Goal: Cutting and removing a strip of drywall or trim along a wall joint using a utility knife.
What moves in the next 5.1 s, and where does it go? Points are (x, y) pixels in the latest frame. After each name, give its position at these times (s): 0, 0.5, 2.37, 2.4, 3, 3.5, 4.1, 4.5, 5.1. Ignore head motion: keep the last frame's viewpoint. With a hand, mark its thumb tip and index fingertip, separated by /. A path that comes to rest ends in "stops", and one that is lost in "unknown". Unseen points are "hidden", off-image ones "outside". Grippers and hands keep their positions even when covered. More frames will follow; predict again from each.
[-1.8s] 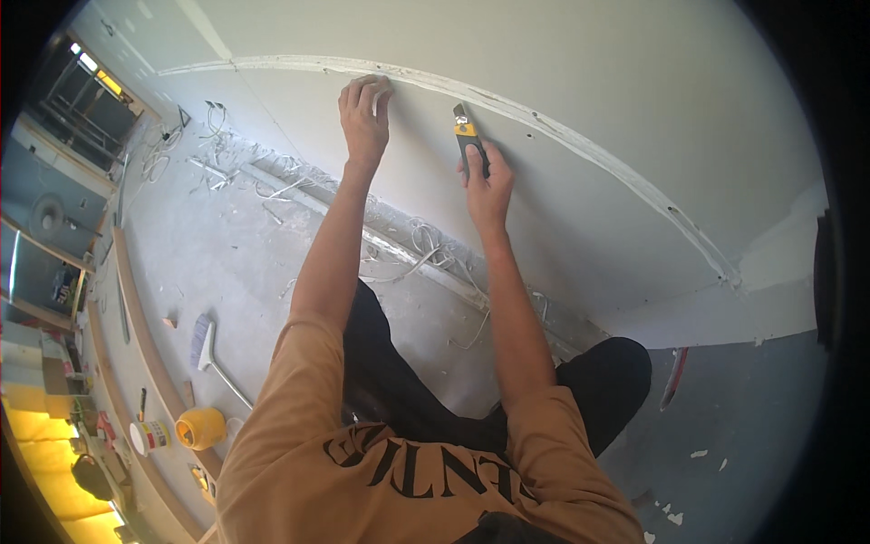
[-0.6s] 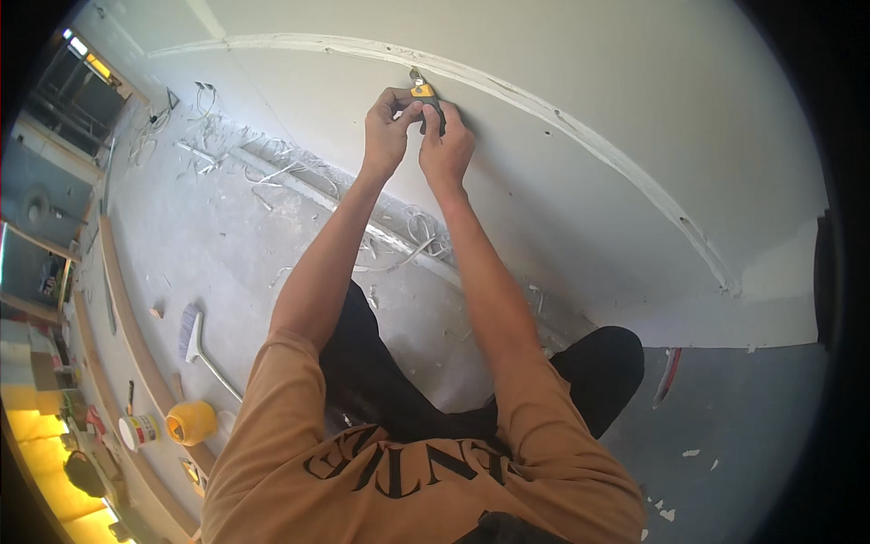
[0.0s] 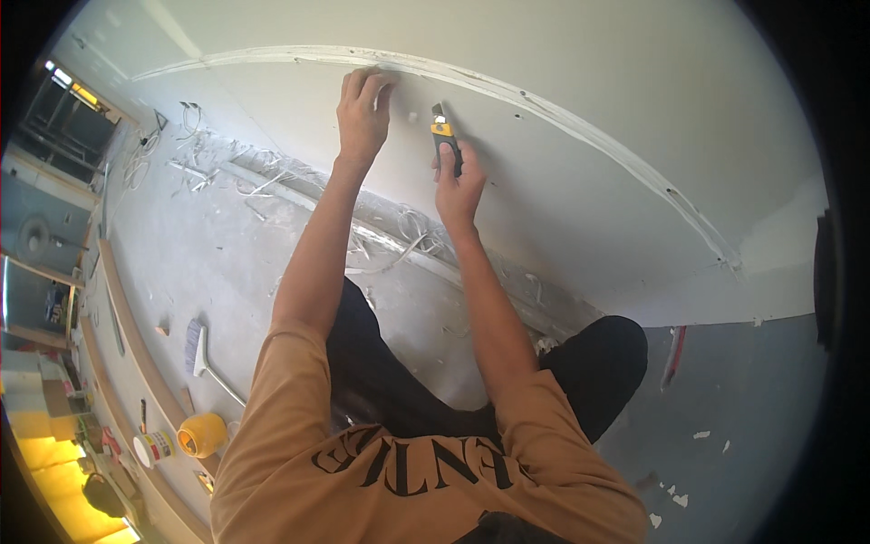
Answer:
yellow and black utility knife: (444, 136) (414, 104) (484, 136) (490, 138) (530, 152) (557, 170) (463, 200) (401, 268) (558, 240)
thin drywall paper strip: hidden hidden (423, 104) (423, 104) (423, 104) (423, 104) (432, 86) (437, 74) (530, 207)
left hand: (386, 86)/(385, 77) (408, 111)/(399, 89) (479, 143)/(469, 119) (483, 144)/(472, 120) (523, 158)/(516, 133) (548, 177)/(548, 152) (470, 119)/(482, 97) (447, 97)/(448, 82) (500, 236)/(516, 233)
right hand: (441, 144)/(440, 145) (418, 114)/(419, 115) (485, 145)/(486, 142) (490, 147)/(490, 144) (533, 162)/(533, 160) (560, 181)/(558, 176) (467, 209)/(464, 210) (399, 262)/(406, 257) (564, 251)/(568, 241)

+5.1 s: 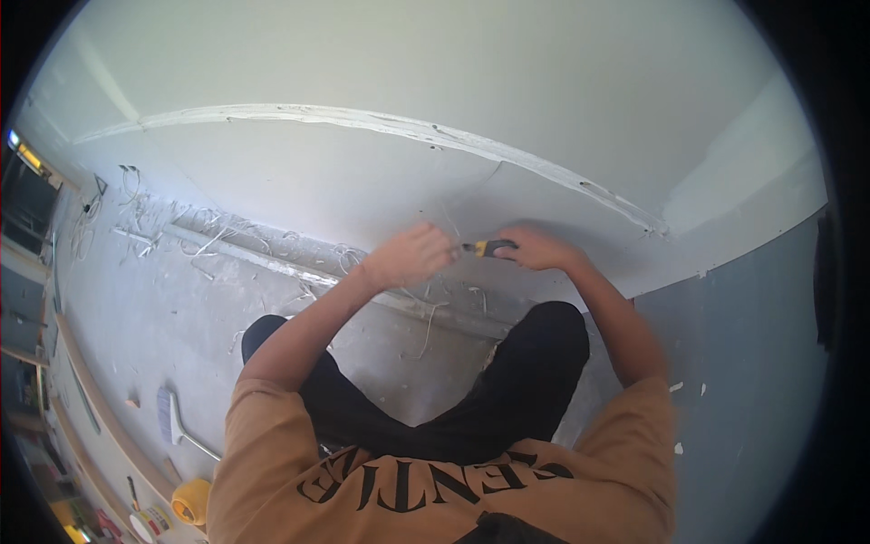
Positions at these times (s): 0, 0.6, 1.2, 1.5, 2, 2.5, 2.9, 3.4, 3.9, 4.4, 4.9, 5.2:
yellow and black utility knife: (488, 248) (493, 211) (487, 186) (508, 195) (521, 200) (549, 214) (560, 218) (595, 242) (591, 276) (572, 243) (540, 212) (549, 218)
left hand: (432, 257)/(446, 251) (445, 226)/(445, 195) (485, 209)/(472, 175) (504, 217)/(491, 180) (518, 224)/(510, 190) (542, 236)/(538, 201) (554, 241)/(551, 205) (582, 256)/(588, 224) (523, 183)/(515, 166) (431, 293)/(440, 288) (520, 239)/(535, 204) (523, 237)/(540, 208)
right hand: (495, 257)/(497, 247) (493, 224)/(488, 227) (489, 196)/(488, 199) (508, 201)/(506, 203) (526, 209)/(523, 208) (552, 221)/(548, 222) (565, 228)/(559, 227) (595, 246)/(588, 244) (583, 286)/(588, 274) (563, 262)/(585, 242) (536, 230)/(558, 206) (537, 233)/(563, 210)

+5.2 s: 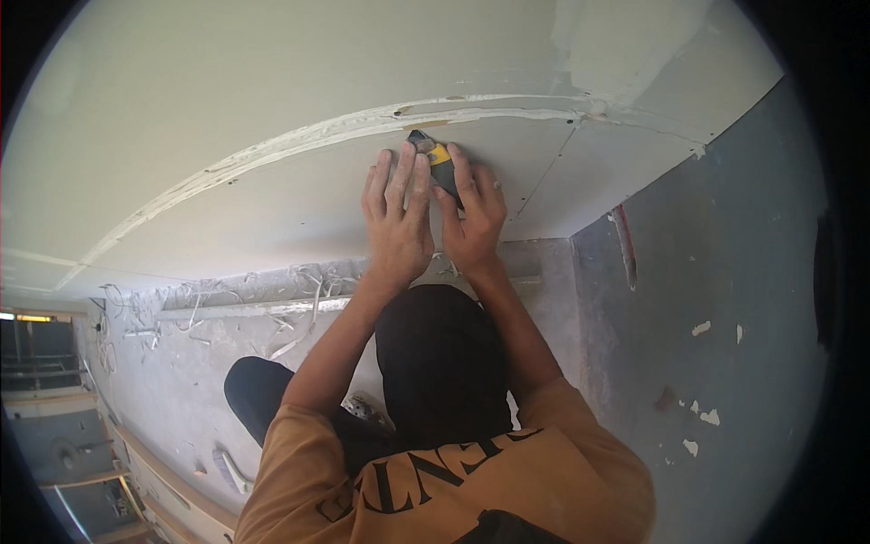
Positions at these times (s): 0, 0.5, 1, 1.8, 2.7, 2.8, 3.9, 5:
yellow and black utility knife: (439, 162) (422, 157) (417, 160) (545, 208) (449, 174) (439, 166) (447, 172) (504, 170)
left hand: (422, 198)/(418, 157) (427, 190)/(399, 154) (430, 192)/(398, 157) (411, 150)/(406, 130) (430, 211)/(425, 174) (433, 208)/(418, 167) (441, 200)/(433, 164) (464, 177)/(477, 149)
right hand: (433, 188)/(447, 146) (423, 185)/(433, 143) (425, 188)/(430, 144) (522, 224)/(542, 200) (447, 205)/(452, 162) (441, 196)/(444, 153) (455, 196)/(458, 158) (504, 200)/(502, 148)

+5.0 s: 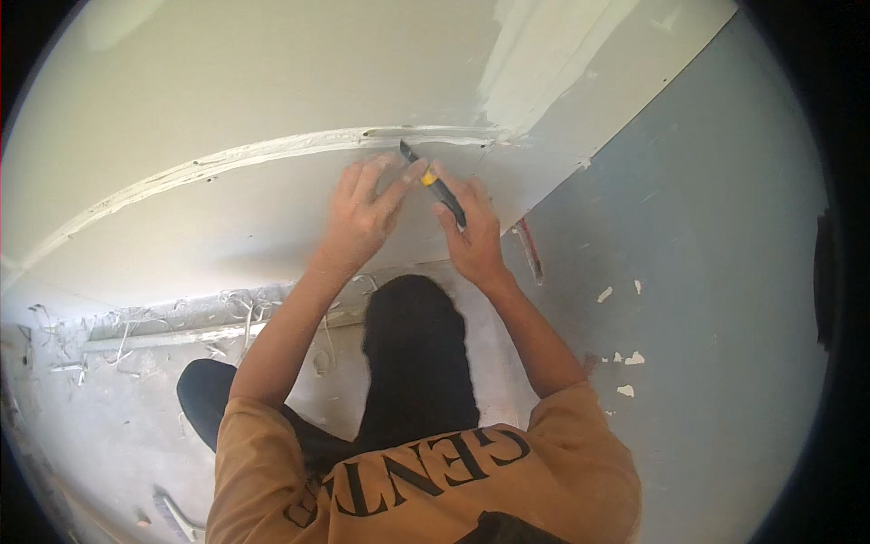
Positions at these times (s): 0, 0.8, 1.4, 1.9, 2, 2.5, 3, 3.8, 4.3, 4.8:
yellow and black utility knife: (434, 184) (391, 172) (390, 170) (400, 170) (403, 172) (407, 171) (434, 173) (454, 173) (490, 184) (494, 171)
left hand: (402, 190)/(416, 167) (388, 194)/(369, 154) (389, 192)/(371, 155) (392, 192)/(381, 154) (393, 193)/(384, 155) (405, 190)/(389, 153) (428, 191)/(415, 155) (446, 191)/(441, 156) (442, 189)/(457, 166) (387, 144)/(389, 130)
right hand: (433, 207)/(434, 167) (397, 188)/(397, 153) (401, 187)/(398, 154) (407, 186)/(405, 155) (409, 186)/(408, 155) (415, 186)/(413, 154) (440, 188)/(443, 157) (459, 189)/(464, 161) (489, 197)/(501, 171) (492, 189)/(499, 151)

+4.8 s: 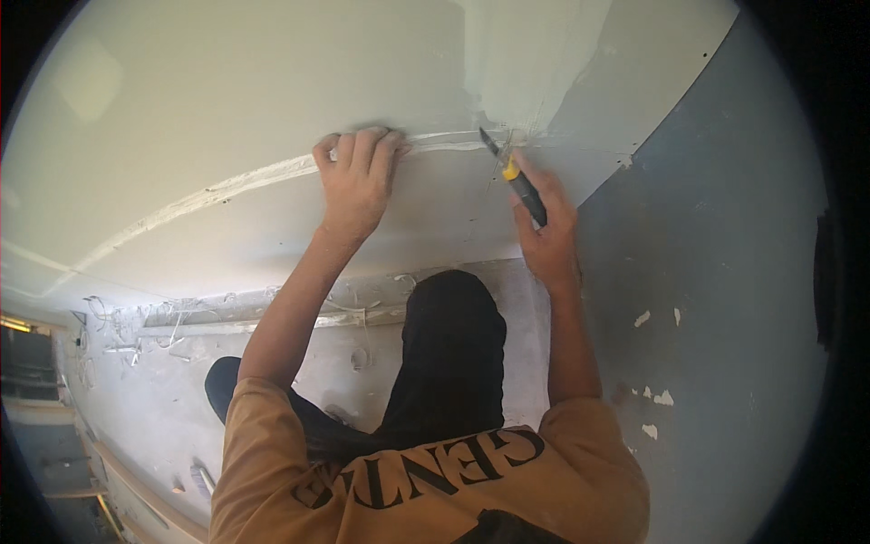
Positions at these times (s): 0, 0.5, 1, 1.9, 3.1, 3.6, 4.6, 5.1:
yellow and black utility knife: (515, 175) (523, 150) (456, 164) (514, 175) (506, 171) (539, 192) (581, 162) (538, 102)
left hand: (399, 151)/(397, 136) (411, 247)/(417, 234) (442, 205)/(445, 161) (470, 198)/(504, 165) (469, 200)/(490, 167) (465, 199)/(495, 174) (404, 228)/(408, 213) (430, 204)/(419, 197)
right hand: (516, 196)/(518, 152) (537, 178)/(516, 132) (459, 186)/(456, 154) (503, 190)/(520, 159) (505, 185)/(507, 152) (529, 200)/(545, 172) (592, 190)/(585, 148) (558, 114)/(536, 75)

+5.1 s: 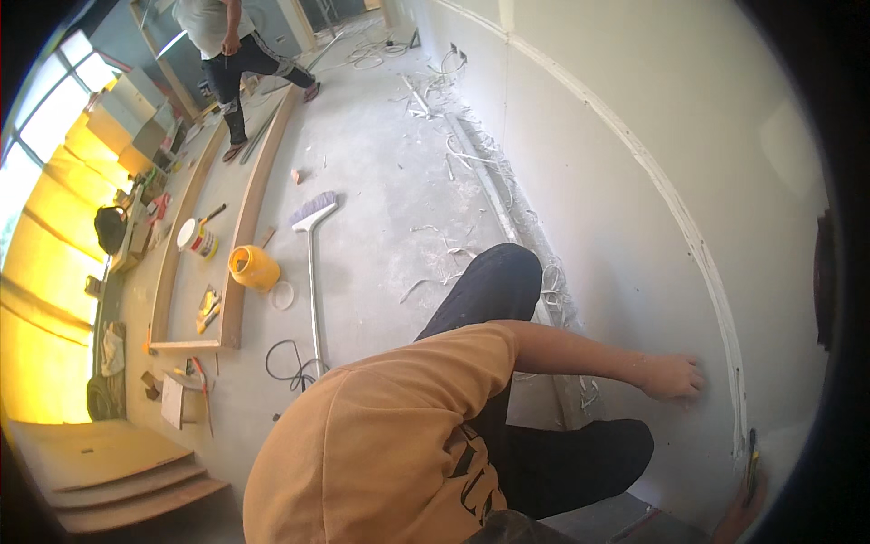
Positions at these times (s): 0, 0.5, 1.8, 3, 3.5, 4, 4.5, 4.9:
yellow and black utility knife: (752, 464) (757, 497) (749, 459) (748, 475) (752, 461) (748, 469) (748, 478) (753, 411)
left hand: (681, 410)/(684, 400) (680, 404)/(682, 400) (684, 421)/(687, 415) (681, 427)/(684, 422) (675, 435)/(678, 429) (676, 433)/(684, 427) (678, 425)/(688, 418) (690, 408)/(702, 398)

